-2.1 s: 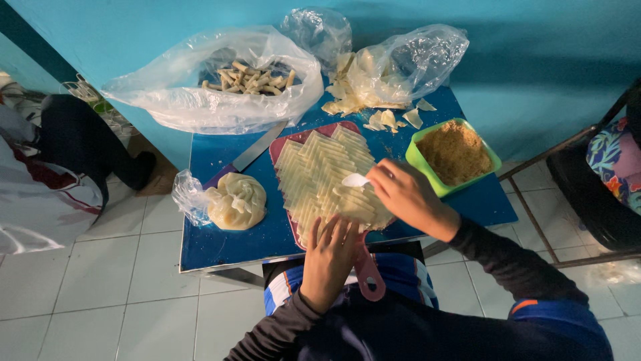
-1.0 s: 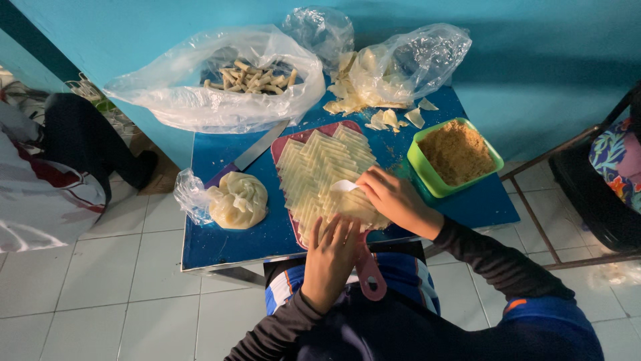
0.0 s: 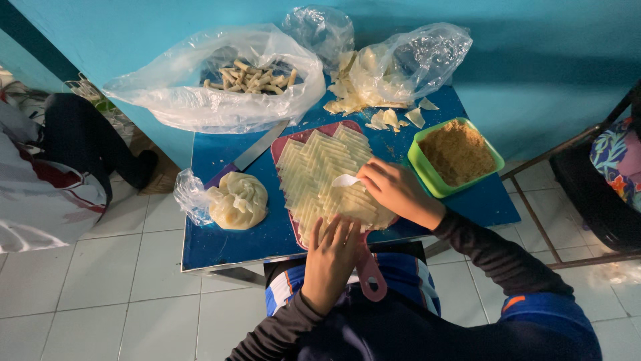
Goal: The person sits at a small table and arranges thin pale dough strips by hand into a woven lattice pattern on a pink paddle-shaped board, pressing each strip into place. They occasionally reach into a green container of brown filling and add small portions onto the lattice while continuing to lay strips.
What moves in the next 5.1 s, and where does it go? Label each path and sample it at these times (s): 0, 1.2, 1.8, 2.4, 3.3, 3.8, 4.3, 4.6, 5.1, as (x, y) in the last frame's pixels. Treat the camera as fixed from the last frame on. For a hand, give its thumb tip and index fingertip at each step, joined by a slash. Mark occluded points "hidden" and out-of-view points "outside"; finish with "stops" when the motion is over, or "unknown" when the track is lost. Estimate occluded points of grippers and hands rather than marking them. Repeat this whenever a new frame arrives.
white plastic spoon: (348, 180) (349, 166) (341, 161) (339, 168) (341, 160) (344, 154) (336, 157) (338, 149) (332, 156)
right hand: (362, 180)/(363, 178) (363, 162)/(363, 160) (354, 158)/(354, 156) (357, 171)/(353, 168) (354, 157)/(353, 155) (356, 151)/(358, 148) (348, 155)/(349, 152) (348, 144)/(350, 143) (347, 158)/(347, 155)

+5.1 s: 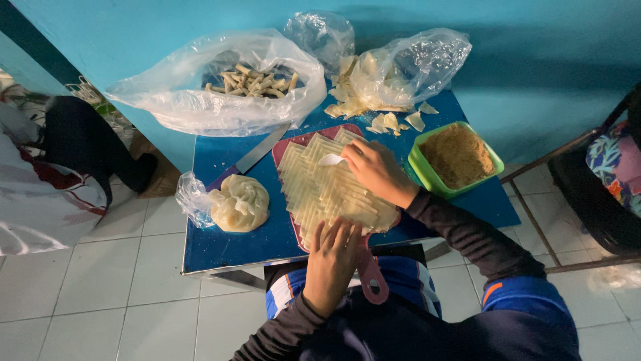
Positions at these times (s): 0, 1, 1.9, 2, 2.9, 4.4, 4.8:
white plastic spoon: (333, 159) (337, 146) (330, 156) (329, 147) (388, 119) (358, 170) (363, 168)
left hand: (357, 250)/(357, 222) (361, 247)/(358, 219) (355, 244)/(353, 220) (355, 243)/(352, 221) (241, 231)/(241, 203) (306, 178)/(307, 173) (300, 180)/(311, 173)
right hand: (347, 161)/(347, 158) (348, 142)/(349, 139) (343, 152)/(343, 148) (339, 144)/(339, 141) (401, 117)/(400, 114) (375, 172)/(369, 165) (379, 171)/(373, 164)

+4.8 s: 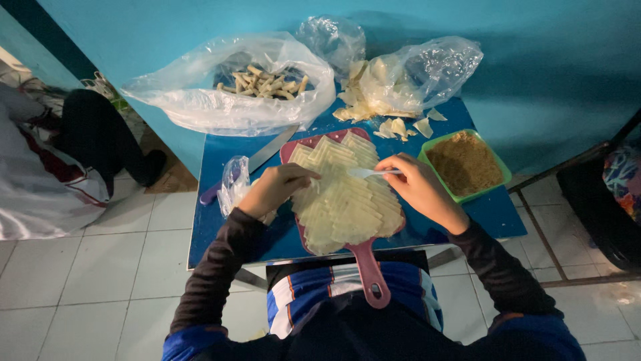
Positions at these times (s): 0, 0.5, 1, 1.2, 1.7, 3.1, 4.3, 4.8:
white plastic spoon: (369, 172) (364, 163) (341, 155) (341, 150) (335, 142) (331, 143) (351, 164) (347, 173)
small plastic bag of pale paste: (238, 189) (238, 189) (238, 189) (238, 189) (238, 189) (238, 189) (260, 191) (257, 194)
left hand: (306, 181)/(317, 176) (327, 168)/(326, 162) (328, 167)/(321, 144) (330, 168)/(324, 146) (329, 170)/(327, 148) (326, 165)/(327, 149) (256, 190)/(253, 166) (330, 208)/(335, 197)
right hand: (385, 176)/(380, 169) (380, 168)/(376, 160) (365, 156)/(351, 150) (362, 152)/(353, 147) (350, 142)/(345, 141) (347, 151)/(342, 150) (368, 162)/(366, 155) (359, 175)/(362, 173)

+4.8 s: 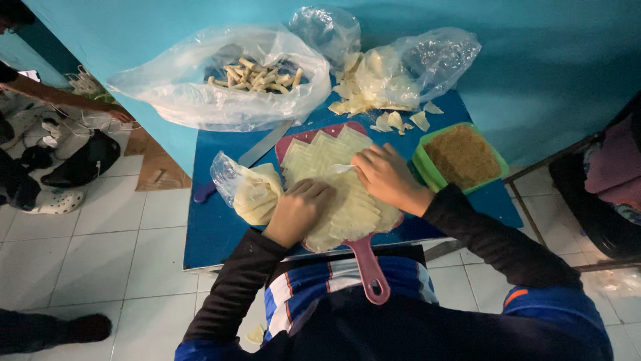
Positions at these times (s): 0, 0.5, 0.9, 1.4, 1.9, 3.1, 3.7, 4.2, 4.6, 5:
white plastic spoon: (343, 167) (341, 154) (336, 143) (332, 135) (330, 134) (331, 132) (334, 123) (336, 131) (334, 134) (334, 138)
left hand: (326, 203)/(331, 192) (327, 203)/(333, 190) (324, 194)/(327, 178) stops
right hand: (355, 170)/(358, 167) (354, 152)/(356, 150) (349, 137)/(351, 138) (348, 130)/(347, 132) (345, 129)/(347, 133) (350, 129)/(350, 127) (352, 124)/(352, 121) (352, 127)/(352, 130) (349, 127)/(351, 132) (349, 132)/(349, 137)

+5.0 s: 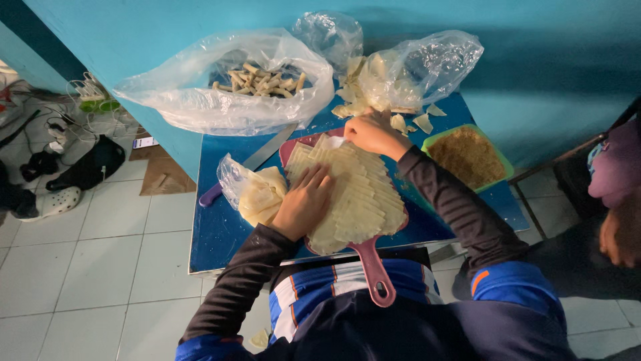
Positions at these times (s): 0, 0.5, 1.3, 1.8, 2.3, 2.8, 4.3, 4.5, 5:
white plastic spoon: (337, 141) (271, 135) (264, 139) stops
left hand: (327, 195)/(331, 177) (321, 194)/(319, 174) (314, 198)/(323, 180) (316, 197)/(320, 186) (307, 202)/(306, 188) (339, 245)/(335, 233) (336, 237)/(326, 235) (332, 229)/(325, 232) (348, 231)/(341, 223)
right hand: (352, 136)/(352, 140) (288, 133)/(286, 132) (414, 133)/(421, 131) (459, 159)/(449, 156) (447, 168)/(444, 166) (424, 163)/(426, 163) (364, 228)/(361, 223) (361, 230)/(362, 222) (376, 221)/(371, 216)

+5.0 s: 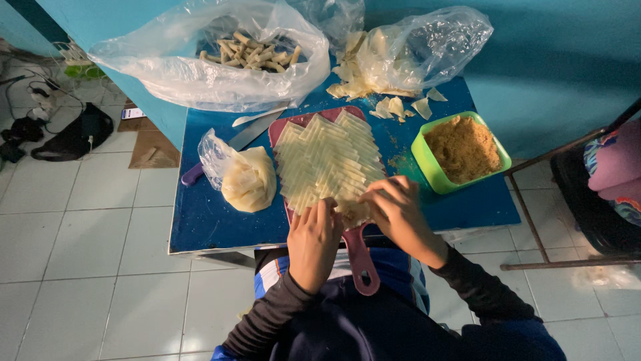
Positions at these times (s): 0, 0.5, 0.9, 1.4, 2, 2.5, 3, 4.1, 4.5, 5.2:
left hand: (338, 215)/(332, 207) (346, 222)/(340, 211) (346, 220)/(339, 206) (347, 229)/(340, 214) (343, 218)/(335, 211) (344, 214)/(339, 207) (334, 228)/(342, 209) (336, 222)/(339, 202) (336, 215)/(337, 202) (338, 209)/(334, 196)
right hand: (368, 206)/(362, 201) (365, 210)/(370, 204) (357, 219)/(359, 211) (362, 223)/(351, 213) (354, 221)/(353, 211) (357, 213)/(356, 202) (356, 222)/(350, 208) (358, 216)/(358, 207) (361, 210)/(358, 201) (353, 206)/(352, 197)

